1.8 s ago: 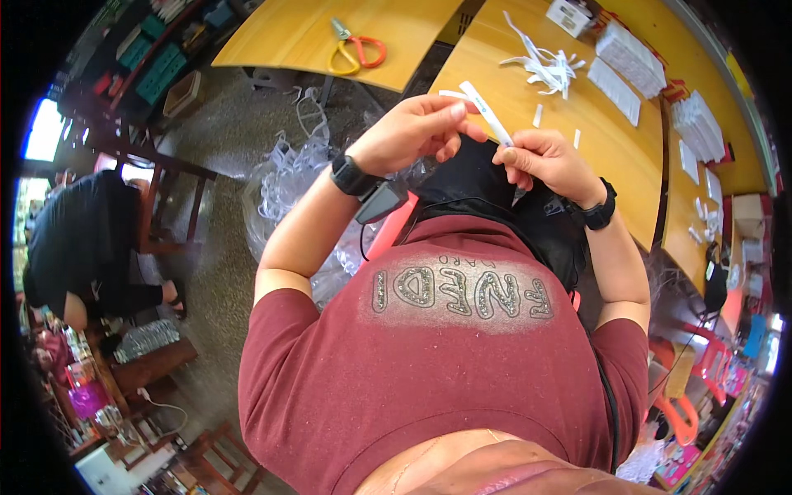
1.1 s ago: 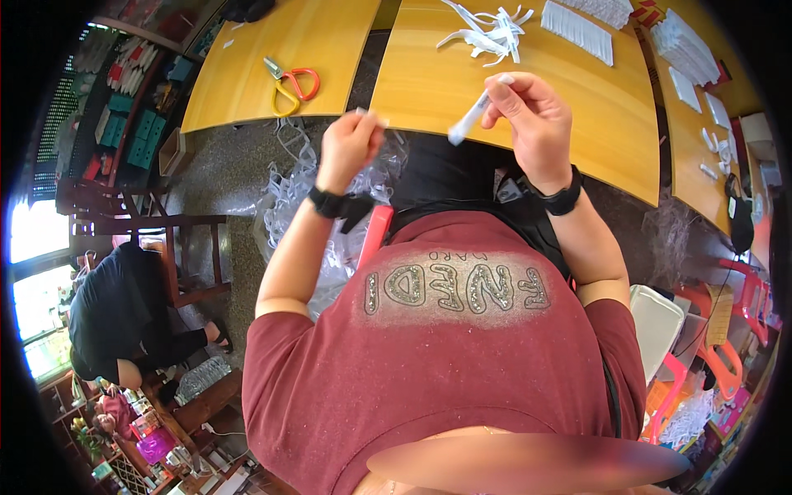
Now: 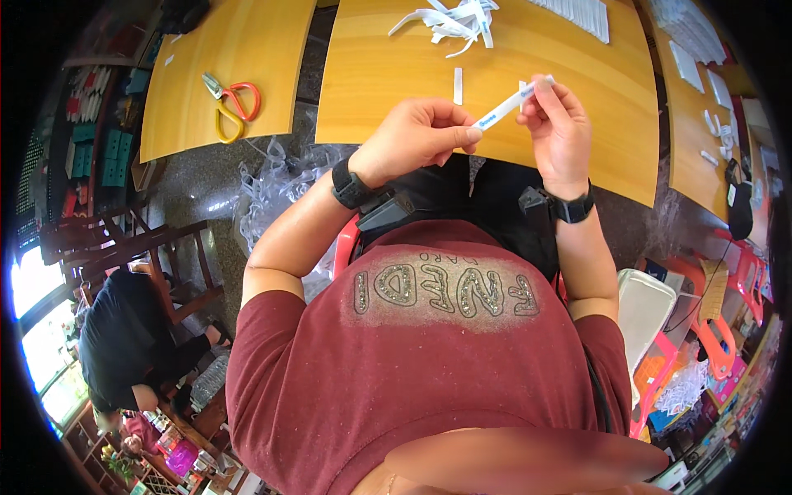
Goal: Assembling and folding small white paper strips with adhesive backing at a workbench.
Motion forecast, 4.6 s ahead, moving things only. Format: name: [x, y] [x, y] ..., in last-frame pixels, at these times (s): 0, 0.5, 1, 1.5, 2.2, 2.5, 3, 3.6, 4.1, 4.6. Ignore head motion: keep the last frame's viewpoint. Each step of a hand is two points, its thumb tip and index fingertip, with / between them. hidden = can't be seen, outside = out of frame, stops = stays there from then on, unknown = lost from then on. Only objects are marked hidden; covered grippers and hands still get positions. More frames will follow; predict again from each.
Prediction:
white paper strip with blue print: [510, 104] [494, 105] [492, 105] [497, 101] stops
white paper strip with blue print: hidden hidden hidden hidden outside [464, 8] [531, 27] [553, 93] [508, 92] [503, 94]
white paper strip with blue print: hidden hidden hidden hidden hidden [468, 11] [536, 30] [570, 79] [558, 75] [564, 71]
left hand: [478, 133]/[478, 132] [457, 101]/[445, 108] [449, 101]/[427, 110] [588, 445]/[514, 211] [438, 7]/[426, 5] outside [522, 26]/[530, 38] [555, 91]/[561, 91] [490, 99]/[508, 94] [477, 107]/[507, 99]
right hand: [546, 85]/[537, 84] [530, 111]/[534, 122] [536, 115]/[554, 123] outside [442, 6]/[446, 3] outside/[470, 5] [553, 39]/[556, 28] [579, 74]/[576, 67] [582, 53]/[582, 48] [524, 94]/[518, 88]

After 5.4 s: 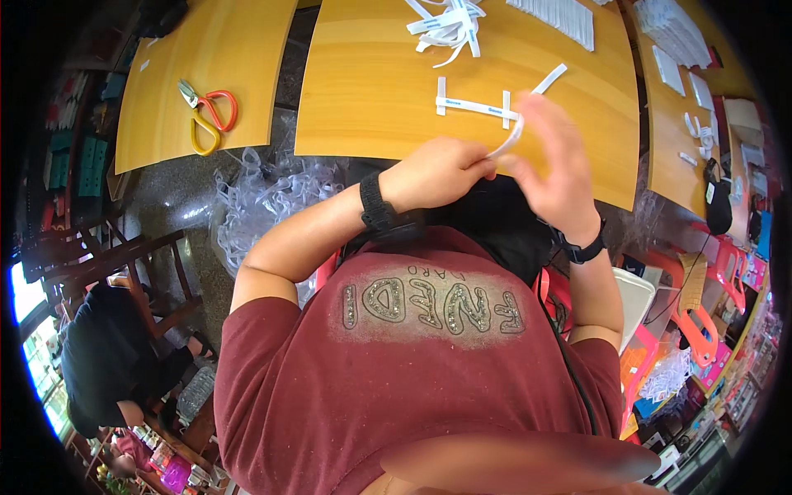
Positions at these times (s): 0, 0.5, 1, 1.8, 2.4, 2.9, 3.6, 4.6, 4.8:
white paper strip with blue print: [505, 145] [473, 119] [461, 103] [477, 107] [481, 109] [479, 108] [479, 108] hidden hidden
white paper strip with blue print: [546, 82] [546, 82] [546, 82] [546, 82] [546, 82] [549, 107] [509, 159] [462, 104] [458, 103]
left hand: [492, 164]/[487, 167] [442, 120]/[442, 120] [428, 125]/[440, 109] [431, 128]/[447, 109] [428, 125]/[443, 107] [425, 126]/[441, 107] [485, 144]/[494, 130] [427, 123]/[438, 109] [427, 124]/[439, 112]
right hand: [515, 149]/[525, 111] [484, 121]/[485, 123] [461, 103]/[469, 113] [496, 113]/[499, 118] [515, 115]/[522, 125] [546, 154]/[543, 113] [493, 163]/[488, 181] [468, 105]/[472, 110] [464, 106]/[471, 112]

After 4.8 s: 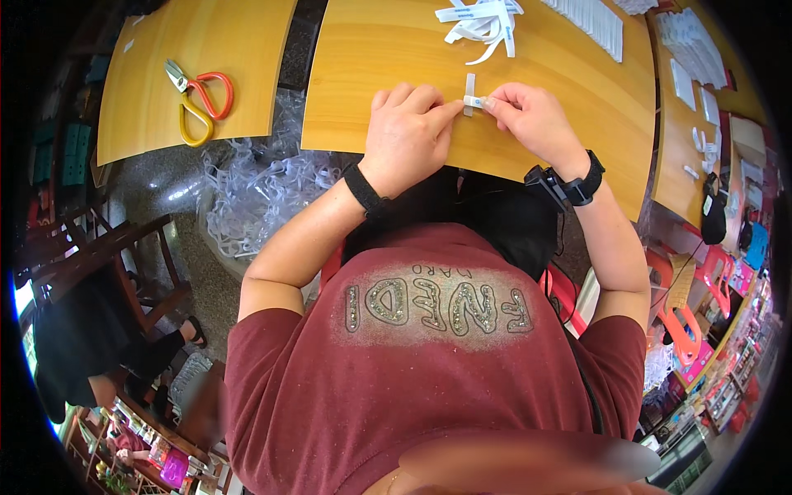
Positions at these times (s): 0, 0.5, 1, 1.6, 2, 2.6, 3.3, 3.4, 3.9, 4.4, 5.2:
white paper strip with blue print: [488, 104] [485, 103] [514, 111] stops
white paper strip with blue print: hidden hidden hidden hidden hidden outside outside [542, 6] [544, 95] [545, 121] [517, 136]
left hand: [446, 118]/[460, 107] [448, 118]/[467, 102] [447, 120]/[470, 104] [448, 118]/[464, 99] [427, 31]/[424, 25] outside [466, 37]/[468, 3] [490, 49]/[511, 10] [492, 131]/[523, 132] [486, 160]/[524, 166] [493, 141]/[507, 146]
right hand: [487, 102]/[491, 109] [487, 100]/[492, 108] [540, 114]/[544, 122] [549, 83]/[562, 92] outside outside outside/[483, 8] [534, 6]/[508, 23] [526, 101]/[516, 121] [526, 123]/[513, 143] [539, 115]/[523, 129]

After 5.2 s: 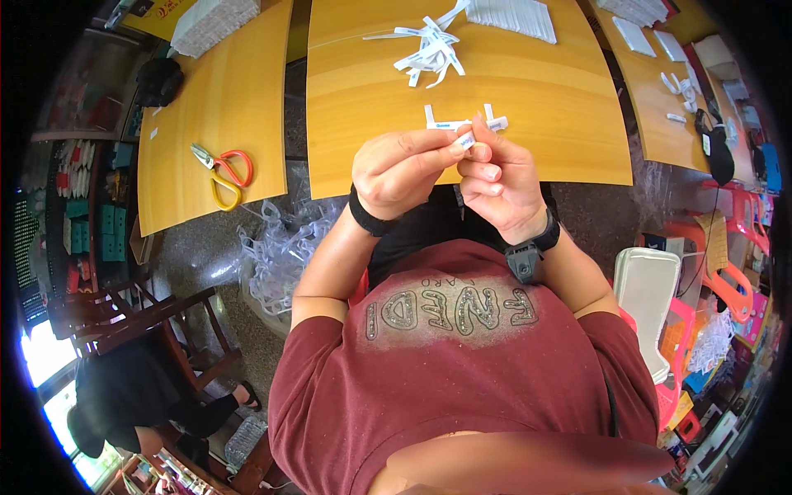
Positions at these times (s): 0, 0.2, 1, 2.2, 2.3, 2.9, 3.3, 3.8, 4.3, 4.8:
white paper strip with blue print: [468, 139] [503, 115] [462, 160] [464, 125] [468, 125] [470, 127] hidden hidden hidden hidden
white paper strip with blue print: hidden [452, 144] hidden hidden hidden hidden [425, 150] [447, 137] [454, 125] [452, 124]
left hand: [452, 150]/[458, 148] [444, 158]/[437, 161] [451, 155]/[444, 158] [429, 152]/[441, 129] [428, 152]/[440, 129] [425, 149]/[437, 129] [416, 112]/[422, 90] [423, 117]/[438, 105] [427, 142]/[431, 131] [429, 144]/[434, 132]
right hand: [483, 115]/[471, 131] [516, 103]/[501, 114] [466, 157]/[466, 167] [463, 123]/[477, 131] [472, 120]/[483, 129] [499, 123]/[518, 130] [448, 139]/[452, 135] [447, 139]/[447, 139] [461, 123]/[468, 130] [457, 121]/[468, 128]

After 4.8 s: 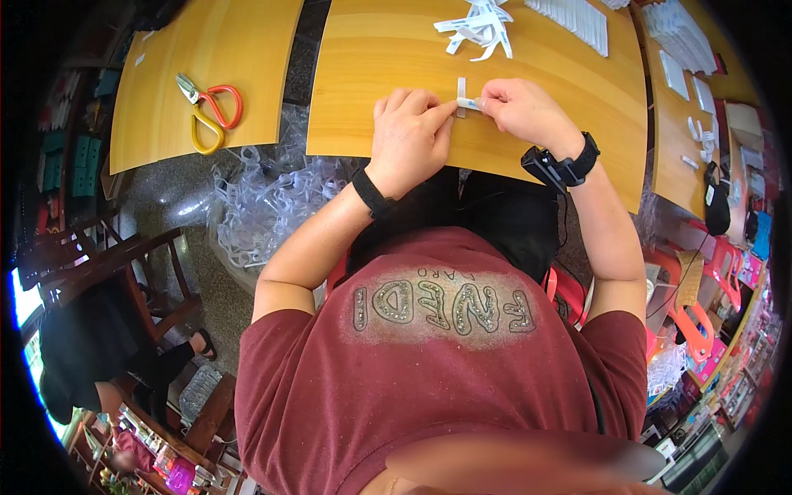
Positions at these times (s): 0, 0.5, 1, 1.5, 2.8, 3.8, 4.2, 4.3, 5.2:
white paper strip with blue print: [480, 105] [498, 107] stops
white paper strip with blue print: hidden hidden hidden hidden hidden [550, 82] outside outside [534, 87]
small bunch of white paper strips: hidden hidden hidden hidden [471, 14] [581, 49] [666, 110] [634, 93] [584, 91]
left hand: [447, 119]/[456, 107] [447, 124]/[461, 107] [445, 122]/[460, 105] [445, 122]/[459, 101] outside [577, 56]/[561, 56] outside outside [512, 19]/[540, 43]
right hand: [482, 101]/[491, 111] [512, 107]/[520, 118] [526, 116]/[543, 127] [524, 119]/[524, 113] [504, 22]/[505, 17] [593, 57]/[592, 50] [678, 115]/[677, 103] [649, 97]/[648, 89] [523, 78]/[512, 82]

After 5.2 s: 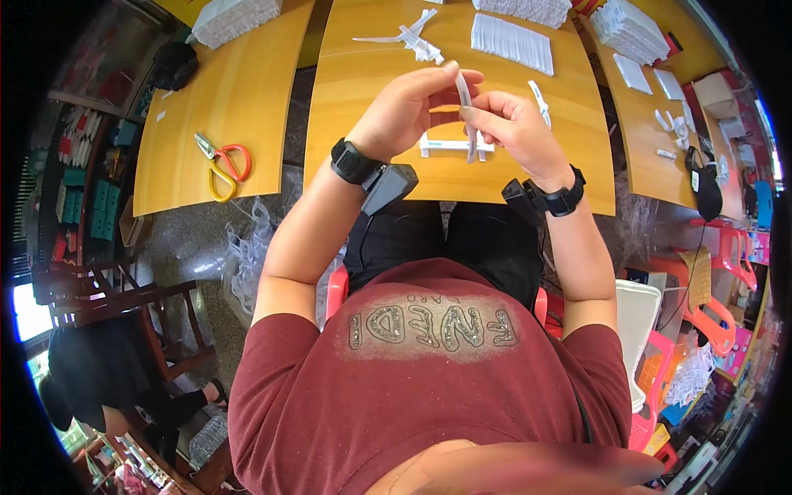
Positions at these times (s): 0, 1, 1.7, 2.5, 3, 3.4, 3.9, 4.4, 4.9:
white paper strip with blue print: [469, 115] [459, 164] [450, 147] [464, 150] stops
small bunch of white paper strips: [541, 103] [541, 103] [541, 103] [541, 103] [541, 103] [533, 124] [525, 125] [528, 78] [536, 98]
left hand: [445, 64]/[478, 78] [437, 166]/[435, 163] [419, 162]/[424, 150] [420, 165]/[434, 149] [417, 165]/[430, 149] [441, 150]/[448, 131] [516, 134]/[507, 129] [517, 92]/[509, 92] [523, 80]/[541, 96]
right hand: [467, 112]/[462, 118] [471, 169]/[471, 167] [450, 144]/[457, 153] [493, 145]/[499, 153] [496, 148]/[510, 159] [541, 108]/[549, 113] [525, 143]/[534, 147] [619, 127]/[606, 131] [551, 134]/[540, 138]

